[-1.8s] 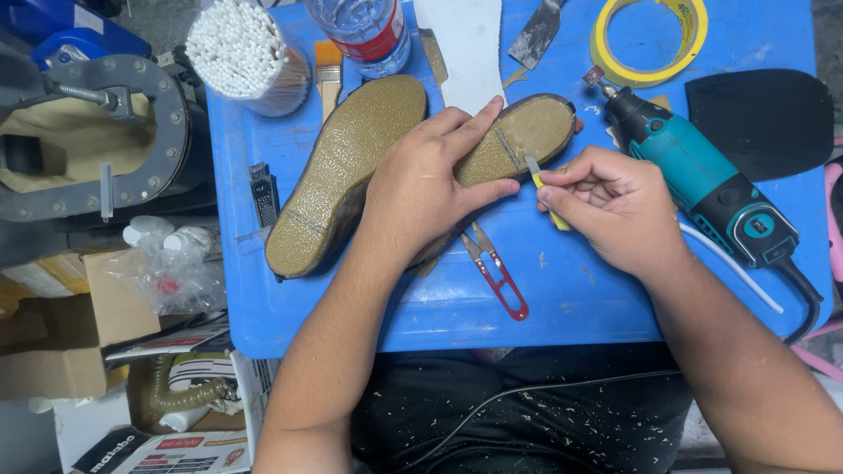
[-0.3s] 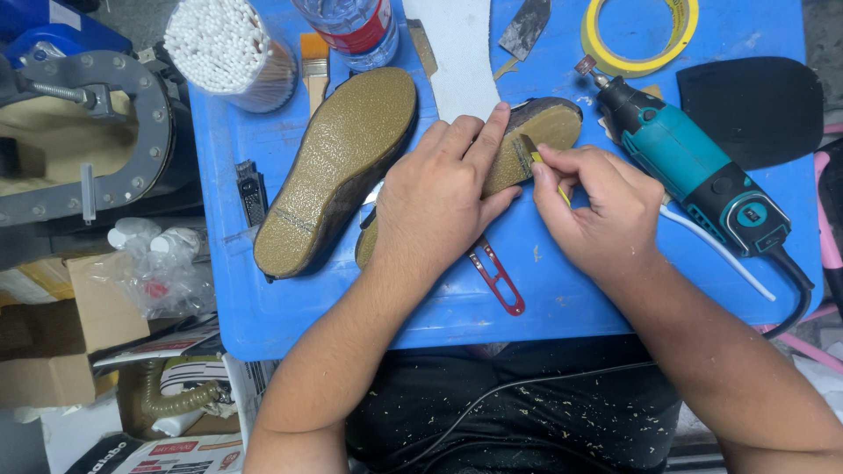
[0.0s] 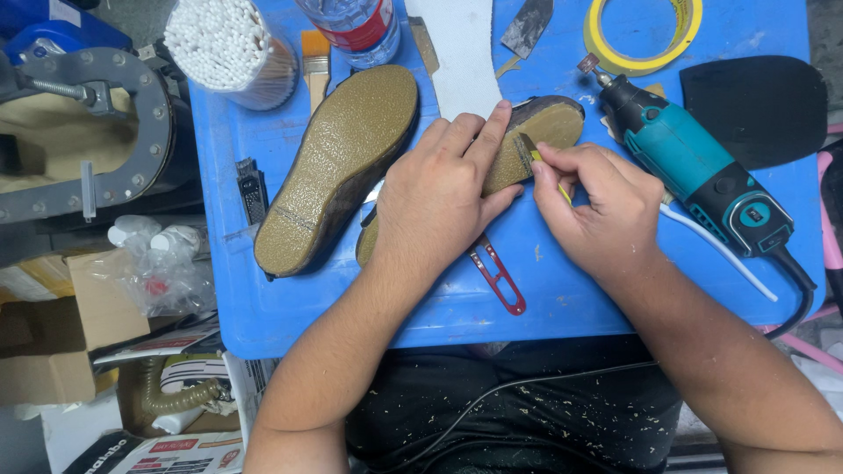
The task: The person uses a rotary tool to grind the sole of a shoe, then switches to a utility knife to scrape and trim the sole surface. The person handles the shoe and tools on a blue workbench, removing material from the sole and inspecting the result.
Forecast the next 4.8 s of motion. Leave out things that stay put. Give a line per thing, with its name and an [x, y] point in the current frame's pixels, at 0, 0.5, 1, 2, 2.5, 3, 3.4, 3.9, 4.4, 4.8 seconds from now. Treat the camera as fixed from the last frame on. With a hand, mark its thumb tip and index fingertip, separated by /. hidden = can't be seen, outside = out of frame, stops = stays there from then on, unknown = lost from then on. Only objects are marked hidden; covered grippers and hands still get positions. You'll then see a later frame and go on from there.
yellow utility knife: [547, 171] [547, 171] [545, 172] [543, 174] [544, 175] [544, 176] [544, 180] [545, 183] [545, 187] [549, 191]
right hand: [537, 163]/[546, 150] [538, 163]/[547, 149] [536, 164]/[542, 151] [537, 170]/[541, 163] [537, 176]/[543, 169] [538, 181]/[543, 177] [537, 184]/[546, 181] [539, 190]/[546, 185] [540, 194]/[548, 192] [541, 200]/[549, 196]

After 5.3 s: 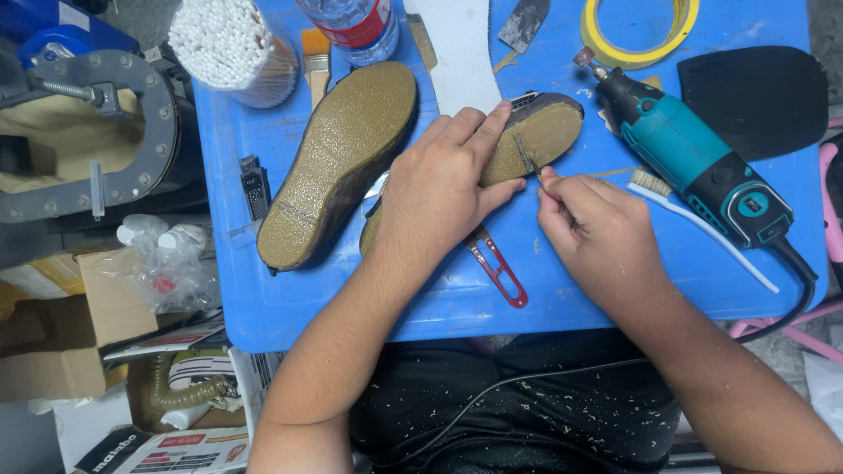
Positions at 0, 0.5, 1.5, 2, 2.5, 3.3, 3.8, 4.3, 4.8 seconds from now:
shoe with tan sole and sanded heel: [498, 158] [496, 158] [495, 158] [488, 149] [493, 174] stops
yellow utility knife: [549, 191] [551, 195] [552, 202] [550, 200] [566, 171] [559, 173] [556, 176] [556, 179] [557, 184]
left hand: [517, 194]/[504, 100] [516, 194]/[503, 100] [516, 193]/[504, 102] [512, 183]/[496, 97] [516, 203]/[525, 110] [516, 211]/[530, 123] stops
right hand: [542, 198]/[548, 190] [542, 201]/[548, 194] [538, 205]/[545, 196] [541, 211]/[549, 203] [573, 180]/[573, 150] [561, 181]/[562, 166] [560, 188]/[560, 168] [558, 194]/[561, 175] [560, 199]/[562, 183]

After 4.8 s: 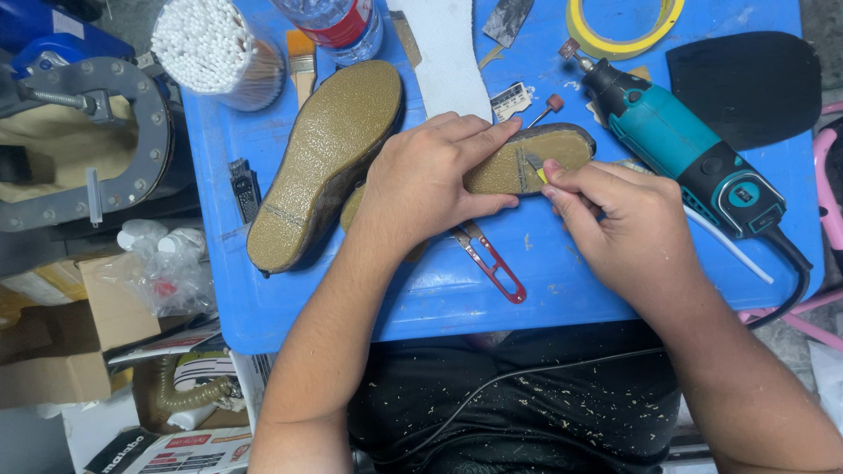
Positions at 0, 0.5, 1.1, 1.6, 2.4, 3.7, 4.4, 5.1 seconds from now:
yellow utility knife: [547, 179] [546, 181] [546, 187] [545, 192] [546, 198] [547, 209] [544, 211] [536, 219]
right hand: [550, 194]/[552, 178] [549, 197]/[553, 182] [549, 203]/[551, 183] [549, 207]/[553, 192] [550, 216]/[551, 198] [546, 224]/[550, 212] [544, 225]/[547, 217] [535, 225]/[535, 210]

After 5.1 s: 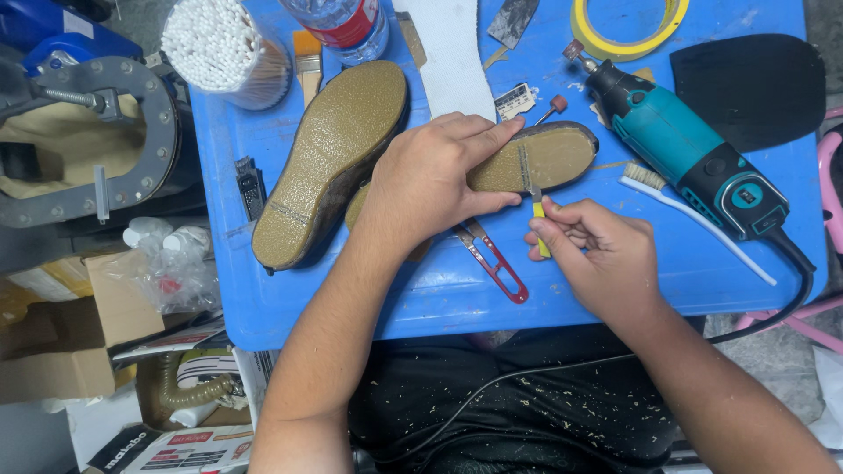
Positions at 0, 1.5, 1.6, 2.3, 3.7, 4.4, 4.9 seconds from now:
yellow utility knife: [540, 220] [558, 207] [577, 195] [561, 205] [566, 197] [585, 146] [582, 150]
left hand: [510, 205]/[519, 117] [534, 200]/[532, 134] [541, 196]/[526, 137] [503, 177]/[521, 128] [531, 178]/[524, 166] [493, 139]/[491, 113] [530, 149]/[523, 138]
right hand: [539, 226]/[539, 211] [561, 211]/[564, 192] [578, 203]/[583, 185] [558, 207]/[559, 195] [572, 204]/[575, 190] [578, 154]/[578, 141] [573, 148]/[572, 139]

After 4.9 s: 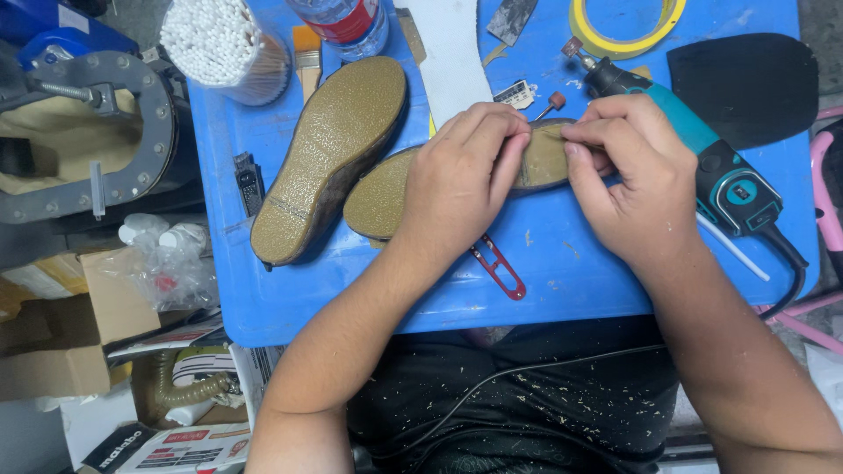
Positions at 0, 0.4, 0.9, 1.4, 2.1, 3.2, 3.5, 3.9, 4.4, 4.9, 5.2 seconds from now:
yellow utility knife: [580, 144] [570, 145] [571, 140] [579, 152] [563, 198] [545, 191] [545, 191] [543, 192] [546, 194] [552, 185] [548, 182]
left hand: [528, 142]/[521, 132] [509, 163]/[498, 146] [534, 179]/[515, 164] [526, 164]/[510, 149] [555, 135]/[539, 121] [560, 134]/[545, 124] [558, 132]/[541, 125] [557, 131]/[538, 124] [555, 130]/[539, 122] [547, 122]/[535, 121] [545, 123]/[532, 123]
right hand: [571, 142]/[570, 133] [563, 145]/[565, 138] [562, 138]/[563, 129] [567, 156]/[571, 145] [551, 191]/[563, 189] [539, 192]/[549, 194] [534, 189]/[545, 196] [536, 196]/[547, 203] [538, 197]/[549, 202] [547, 192]/[554, 187] [547, 194]/[552, 186]

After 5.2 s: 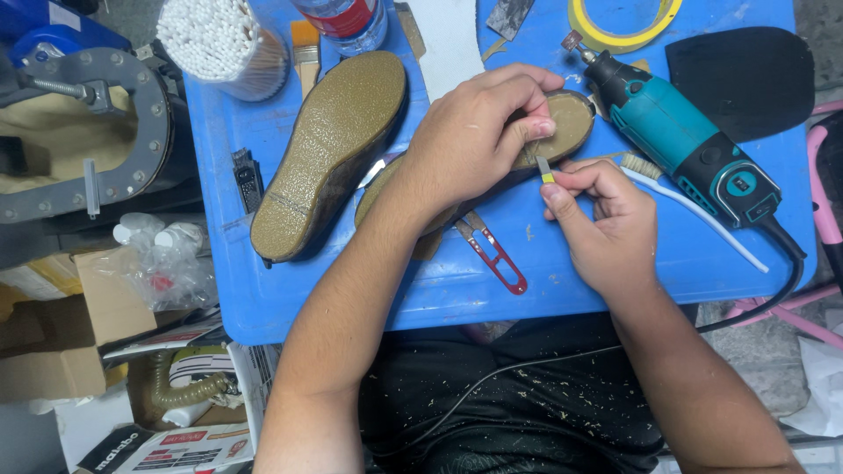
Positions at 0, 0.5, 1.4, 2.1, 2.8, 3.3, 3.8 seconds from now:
shoe with tan sole and sanded heel: [485, 165] [487, 166] [490, 168] [493, 164] [490, 157] [493, 155] [499, 151]
thin strip of tan sole rubber: hidden [528, 151] [527, 152] [532, 133] hidden hidden hidden
left hand: [547, 122]/[534, 121] [545, 124]/[528, 125] [542, 129]/[520, 127] [530, 95]/[518, 105] [502, 200]/[499, 104] [521, 140]/[506, 107] [530, 189]/[529, 87]
right hand: [548, 192]/[553, 184] [542, 187]/[547, 179] [546, 186]/[552, 175] [567, 188]/[572, 179] [544, 184]/[552, 184] [553, 182]/[561, 183] [560, 179]/[555, 178]

